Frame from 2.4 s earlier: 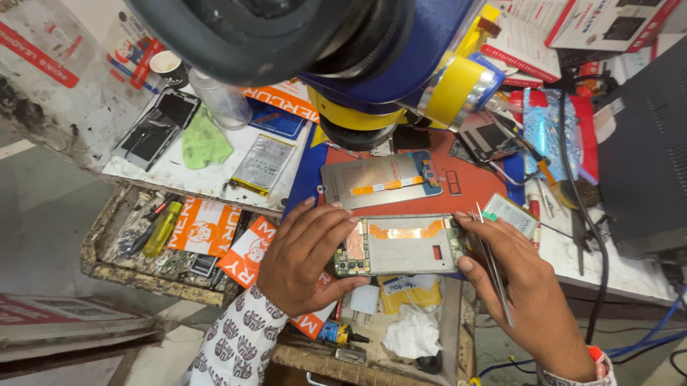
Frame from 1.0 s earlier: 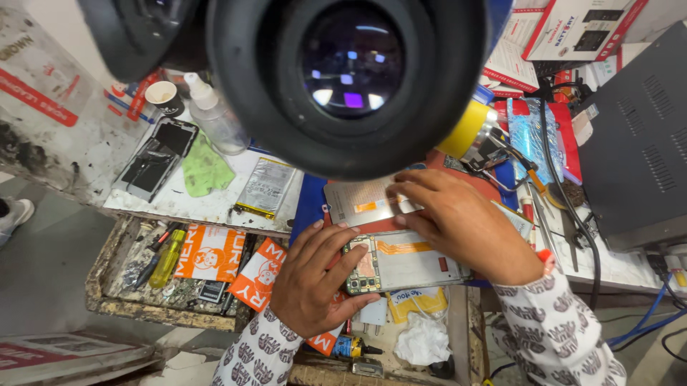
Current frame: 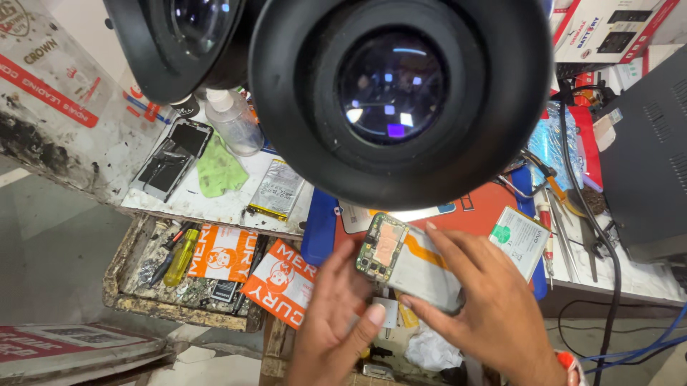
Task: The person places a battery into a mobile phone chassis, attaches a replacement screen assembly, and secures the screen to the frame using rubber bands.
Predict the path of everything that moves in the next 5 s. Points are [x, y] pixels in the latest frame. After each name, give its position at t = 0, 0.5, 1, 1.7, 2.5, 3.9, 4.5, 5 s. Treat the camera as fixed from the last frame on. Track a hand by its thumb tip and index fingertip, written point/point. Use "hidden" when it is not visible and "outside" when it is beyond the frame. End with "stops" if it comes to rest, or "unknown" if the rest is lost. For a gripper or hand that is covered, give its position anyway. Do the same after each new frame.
phone chassis with circuit board and orange flex cable: [413, 263] [398, 301] [379, 327] [378, 331] [336, 330] [385, 298] [351, 275] [407, 296]
replacement screen with black and orange film: [389, 213] [389, 213] [372, 211] [375, 213] [425, 243] [557, 277] [570, 327] [554, 312]
left hand: [378, 308]/[349, 242] [366, 292]/[369, 265] [350, 301]/[360, 273] [353, 312]/[355, 277] [321, 339]/[328, 281] [339, 257]/[405, 230] [310, 272]/[347, 199] [391, 326]/[391, 224]
right hand: [408, 301]/[431, 224] [427, 248]/[425, 205] [379, 235]/[378, 207] [383, 234]/[386, 201] [430, 270]/[420, 244] [605, 299]/[558, 229] [521, 350]/[584, 291] [528, 362]/[596, 280]

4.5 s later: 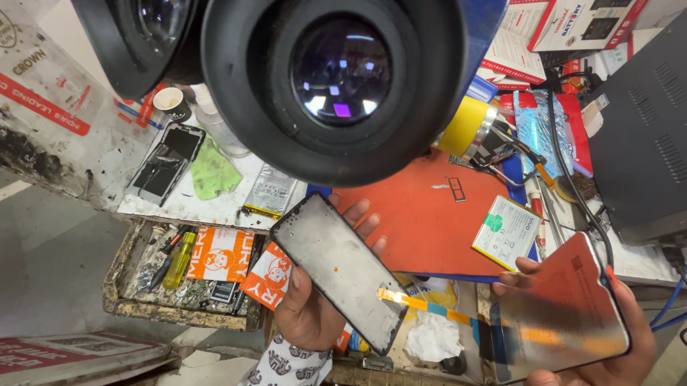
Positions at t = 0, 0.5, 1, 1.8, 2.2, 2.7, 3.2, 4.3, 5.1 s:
phone chassis with circuit board and orange flex cable: [338, 273] [394, 291] [384, 296] [421, 339] [397, 278] [409, 281] [419, 284] [424, 294] [419, 292]
replacement screen with black and orange film: [556, 313] [535, 299] [431, 303] [416, 291] [405, 263] [391, 274] [422, 276] [394, 268] [393, 271]
left hand: [295, 273]/[333, 198] [375, 321]/[377, 220] [417, 355]/[407, 239] [404, 325]/[390, 229] [372, 259]/[366, 221] [333, 228]/[368, 211] [365, 247]/[364, 205] [374, 277]/[430, 233] [368, 284]/[425, 234]
right hand: [512, 337]/[570, 277] [515, 349]/[579, 265] [424, 359]/[432, 290] [419, 356]/[416, 282] [470, 305]/[469, 286] [447, 331]/[439, 316] [467, 313]/[481, 287] [415, 310]/[429, 280] [420, 318]/[423, 299]

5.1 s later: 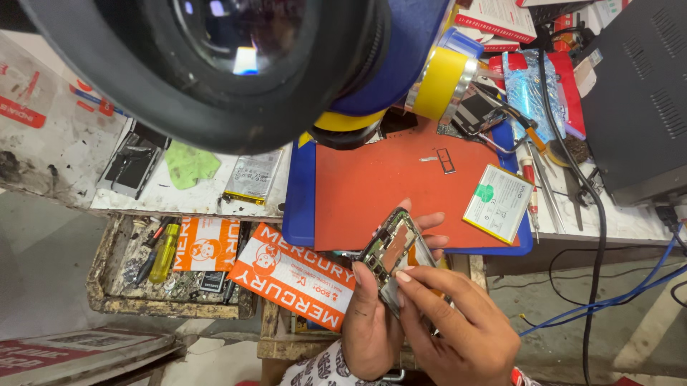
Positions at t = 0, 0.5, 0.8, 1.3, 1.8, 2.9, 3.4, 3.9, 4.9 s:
phone chassis with circuit board and orange flex cable: [401, 266] [401, 270] [401, 273] [408, 279] [407, 284] [412, 285] [394, 282] [400, 287] [399, 289]
left hand: [345, 262]/[407, 205] [348, 266]/[408, 207] [348, 267]/[410, 209] [349, 270]/[414, 213] [342, 268]/[411, 213] [345, 273]/[408, 212] [308, 239]/[389, 194] [325, 255]/[406, 214] [390, 260]/[411, 219]
right hand: [405, 293]/[407, 273] [403, 296]/[403, 273] [403, 299]/[400, 274] [418, 318]/[400, 281] [412, 325]/[400, 279] [408, 341]/[402, 281] [432, 365]/[422, 317] [398, 361]/[392, 295] [383, 355]/[391, 291]

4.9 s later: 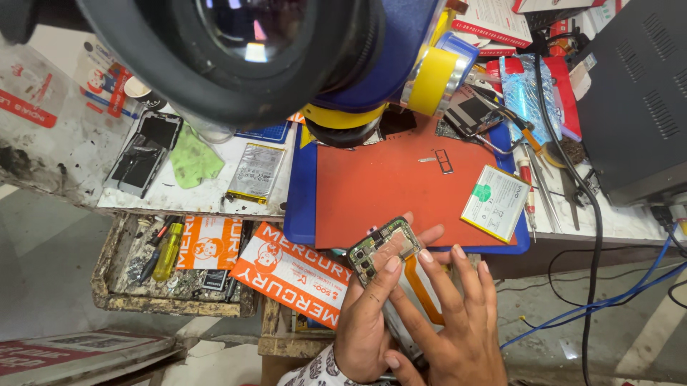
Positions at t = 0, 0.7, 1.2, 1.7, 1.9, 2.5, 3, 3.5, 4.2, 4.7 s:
phone chassis with circuit board and orange flex cable: [399, 284] [389, 290] [386, 291] [382, 290] [381, 286] [387, 288] [383, 287] [402, 285] stops
white Vivo battery with green sticker: [495, 203] [493, 201] [481, 187] [485, 187] [498, 214] [400, 304] [397, 303] [413, 299] [413, 303] [410, 305]
left hand: [390, 256]/[410, 218] [366, 251]/[388, 214] [367, 255]/[389, 216] [358, 249]/[381, 215] [355, 244]/[380, 209] [362, 245]/[395, 211] [360, 245]/[394, 209] [388, 285]/[400, 249] [398, 299]/[405, 260] [395, 299]/[402, 261]
right hand: [384, 349]/[391, 287] [470, 217]/[503, 195] [474, 211]/[503, 180] [493, 194]/[517, 174] [523, 220]/[533, 195] [420, 308]/[427, 272] [415, 309]/[420, 276] [435, 301]/[452, 261] [420, 307]/[408, 270] [419, 309]/[411, 275]

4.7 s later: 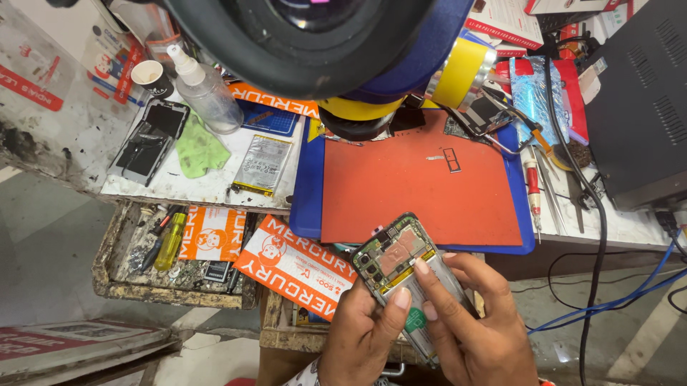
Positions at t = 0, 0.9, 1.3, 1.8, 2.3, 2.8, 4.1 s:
replacement screen with black and orange film: hidden hidden hidden hidden hidden [373, 258] [403, 272]
white Vivo battery with green sticker: [420, 301] [419, 305] [420, 304] [426, 303] [421, 297] [425, 286] hidden
left hand: [403, 296]/[409, 258] [402, 300]/[407, 263] [407, 298]/[405, 249] [415, 304]/[413, 257] [406, 294]/[399, 241] [398, 310]/[406, 255] [423, 312]/[406, 225]
right hand: [427, 306]/[419, 272] [420, 313]/[411, 273] [423, 313]/[417, 274] [425, 319]/[424, 270] [399, 328]/[409, 262] [416, 328]/[424, 282] [420, 327]/[425, 266]

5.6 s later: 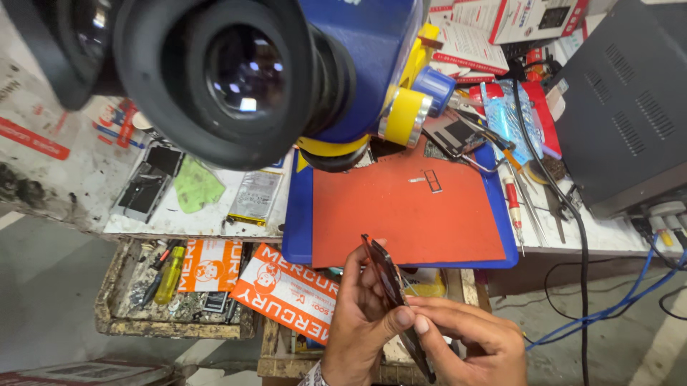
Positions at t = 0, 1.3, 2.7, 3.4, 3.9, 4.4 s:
replacement screen with black and orange film: [393, 306] [408, 285] [414, 279] stops
left hand: [414, 311]/[383, 243] [426, 298]/[393, 232] [431, 294]/[393, 232] [435, 290]/[392, 230] stops
right hand: [417, 318]/[414, 307] [448, 291]/[446, 280] [455, 283]/[453, 273] [452, 283]/[447, 274] stops

